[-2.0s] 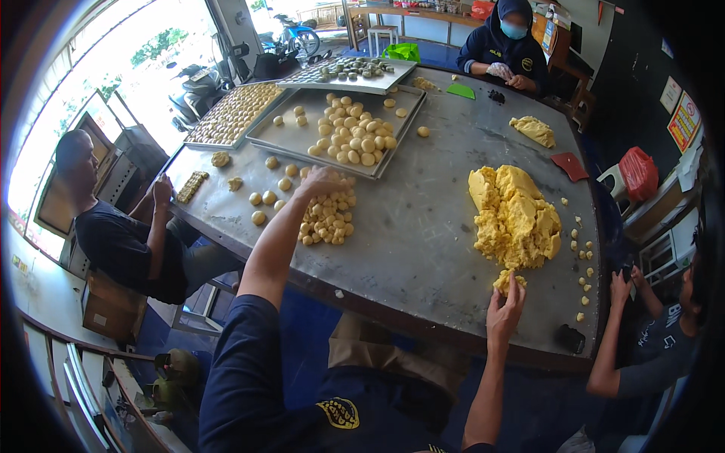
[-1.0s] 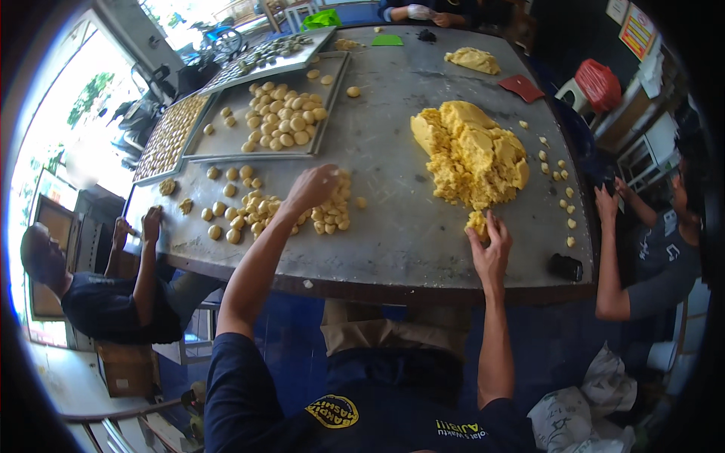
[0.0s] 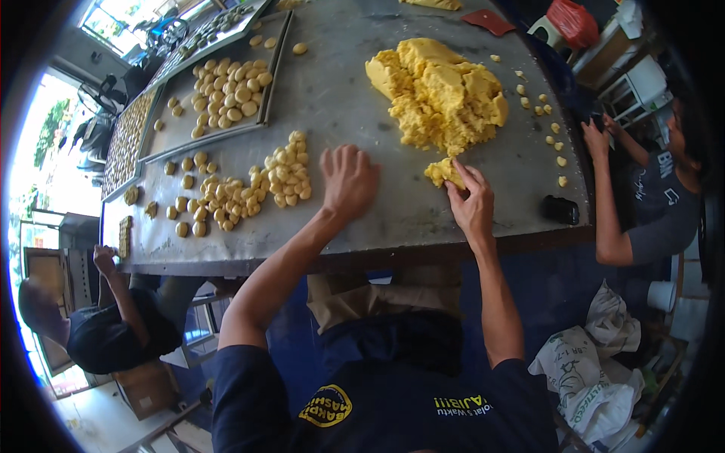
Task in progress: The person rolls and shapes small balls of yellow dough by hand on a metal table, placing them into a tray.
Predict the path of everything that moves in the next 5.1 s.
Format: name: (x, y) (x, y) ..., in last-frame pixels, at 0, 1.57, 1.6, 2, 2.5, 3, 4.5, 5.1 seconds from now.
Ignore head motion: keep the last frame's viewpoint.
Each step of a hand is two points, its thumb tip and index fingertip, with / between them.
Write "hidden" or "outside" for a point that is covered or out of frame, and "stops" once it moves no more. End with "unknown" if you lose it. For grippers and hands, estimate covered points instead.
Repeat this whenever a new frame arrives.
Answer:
pale dough ball: hidden (391, 200) (392, 201) (384, 209) (383, 219) (390, 221) hidden (356, 211)
left hand: (377, 168)/(365, 158) (383, 195)/(387, 194) (385, 195)/(388, 194) (377, 197)/(386, 199) (398, 217)/(394, 210) (405, 227)/(399, 211) (367, 204)/(365, 194) (355, 152)/(350, 152)
right hand: (449, 183)/(456, 158) (460, 202)/(452, 183) (458, 200)/(450, 181) (463, 215)/(463, 188) (398, 224)/(391, 206) (399, 217)/(403, 191) (451, 192)/(453, 168) (450, 192)/(452, 166)

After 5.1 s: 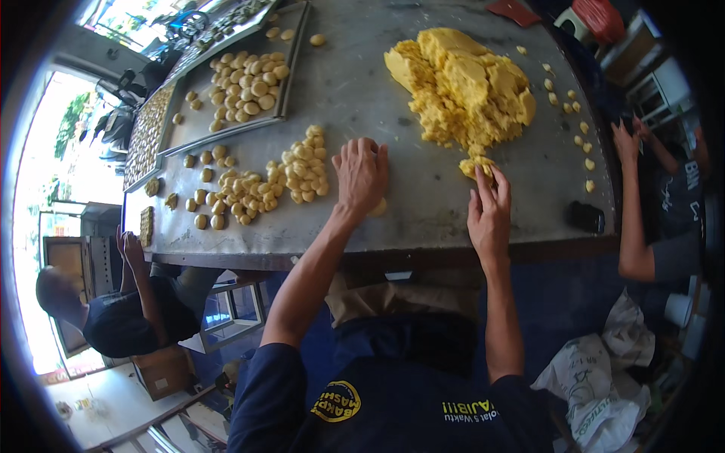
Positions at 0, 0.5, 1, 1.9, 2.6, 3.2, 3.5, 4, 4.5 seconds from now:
small clump of yellow filling: (477, 166) (478, 169) (472, 175) (474, 172) (475, 174) (475, 174) (475, 174) (475, 162) (475, 151)
pale dough ball: (378, 207) (257, 128) hidden hidden hidden hidden hidden hidden hidden
pale dough ball: hidden hidden hidden (375, 201) (373, 201) (413, 204) (417, 205) hidden hidden
left hand: (378, 146)/(373, 147) (289, 170)/(283, 154) (323, 186)/(317, 175) (397, 154)/(385, 139) (367, 193)/(361, 186) (420, 204)/(419, 199) (425, 220)/(417, 193) (409, 203)/(411, 210) (393, 206)/(393, 203)
right hand: (475, 193)/(479, 166) (480, 192)/(483, 163) (484, 185)/(486, 163) (491, 186)/(491, 166) (497, 209)/(491, 184) (427, 218)/(422, 194) (420, 221)/(417, 204) (452, 185)/(444, 158) (478, 152)/(476, 140)

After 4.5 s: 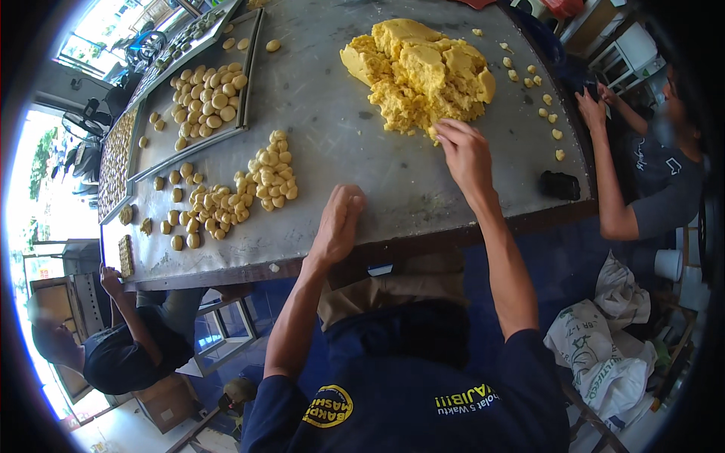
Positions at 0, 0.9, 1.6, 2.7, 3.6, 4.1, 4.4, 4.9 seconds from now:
small clump of yellow filling: (435, 134) (432, 143) (438, 148) (440, 152) (436, 153) stops
pale dough ball: hidden hidden hidden (347, 207) (387, 193) (378, 196) (380, 207) hidden
left hand: (360, 201)/(360, 198) (340, 154)/(335, 152) (270, 182)/(260, 172) (355, 166)/(345, 156) (375, 187)/(380, 181) (385, 207)/(377, 191) (397, 211)/(384, 198) (380, 192)/(387, 199)
right hand: (439, 135)/(435, 124) (446, 151)/(432, 130) (452, 168)/(448, 140) (456, 165)/(452, 145) (414, 199)/(409, 176) (386, 209)/(381, 196) (389, 206)/(386, 185) (429, 168)/(428, 146)

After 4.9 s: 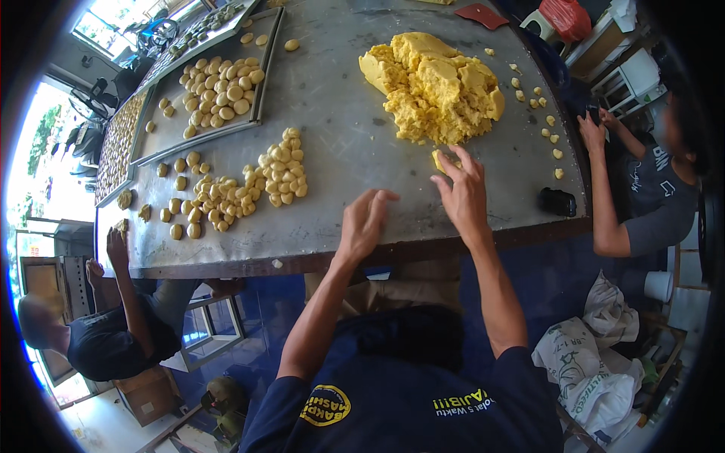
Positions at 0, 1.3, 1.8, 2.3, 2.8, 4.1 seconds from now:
left hand: (388, 197)/(394, 205) (349, 203)/(352, 199) (357, 172)/(353, 167) (251, 177)/(245, 166) (341, 206)/(334, 201) (343, 195)/(336, 183)
right hand: (436, 178)/(437, 156) (452, 188)/(449, 166) (452, 186)/(449, 166) (456, 179)/(453, 153) (458, 179)/(449, 162) (480, 165)/(466, 150)

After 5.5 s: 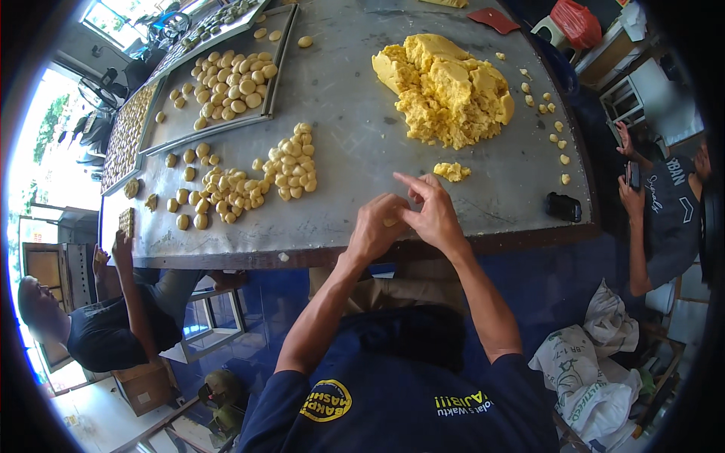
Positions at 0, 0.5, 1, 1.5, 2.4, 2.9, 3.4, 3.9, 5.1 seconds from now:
small clump of yellow filling: (452, 171) (437, 189) (453, 178) (456, 182) (451, 191) (447, 174) stops
pale dough ball: (390, 220) (380, 215) (370, 211) (361, 206) hidden hidden hidden hidden hidden
pale dough ball: hidden hidden hidden hidden hidden hidden (358, 207) (366, 199) (390, 211)
left hand: (405, 218)/(402, 205) (361, 190)/(370, 194) (365, 196)/(363, 190) (355, 147)/(352, 154) (261, 168)/(259, 160) (380, 173)/(361, 162) (381, 165)/(370, 150) (362, 201)/(356, 191) (402, 215)/(398, 199)
right hand: (395, 211)/(394, 177) (458, 192)/(446, 173) (454, 188)/(450, 173) (453, 188)/(455, 170) (457, 198)/(457, 179) (459, 182)/(454, 168) (476, 196)/(468, 172) (480, 202)/(475, 174) (392, 214)/(390, 187)

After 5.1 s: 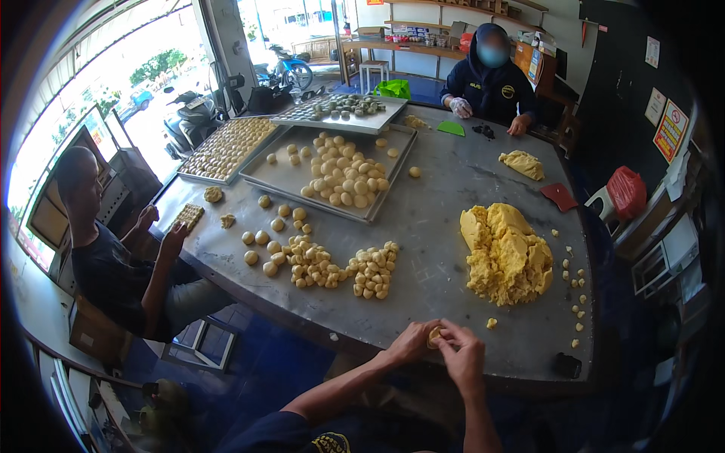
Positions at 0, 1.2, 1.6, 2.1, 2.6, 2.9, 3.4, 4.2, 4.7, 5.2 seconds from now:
pale dough ball: (435, 337) hidden (412, 322) (388, 325) (326, 215) stops
bunch of small dough bits: (577, 297) (577, 297) (577, 297) (577, 297) (577, 297) (577, 297) (578, 311) (571, 264) (570, 298) (525, 262)
left hand: (441, 344)/(443, 331) (423, 319)/(424, 312) (424, 291)/(418, 289) (392, 321)/(391, 306) (356, 297)/(354, 288) (362, 316)/(362, 312) (368, 320)/(367, 318) (370, 321)/(369, 317) stops
right hand: (436, 340)/(444, 319) (494, 339)/(495, 329) (493, 341)/(494, 328) (487, 339)/(490, 330) (518, 323)/(529, 310) (569, 339)/(580, 328) (572, 315)/(582, 309) (564, 269)/(572, 265) (569, 302)/(575, 302) (522, 238)/(516, 248)

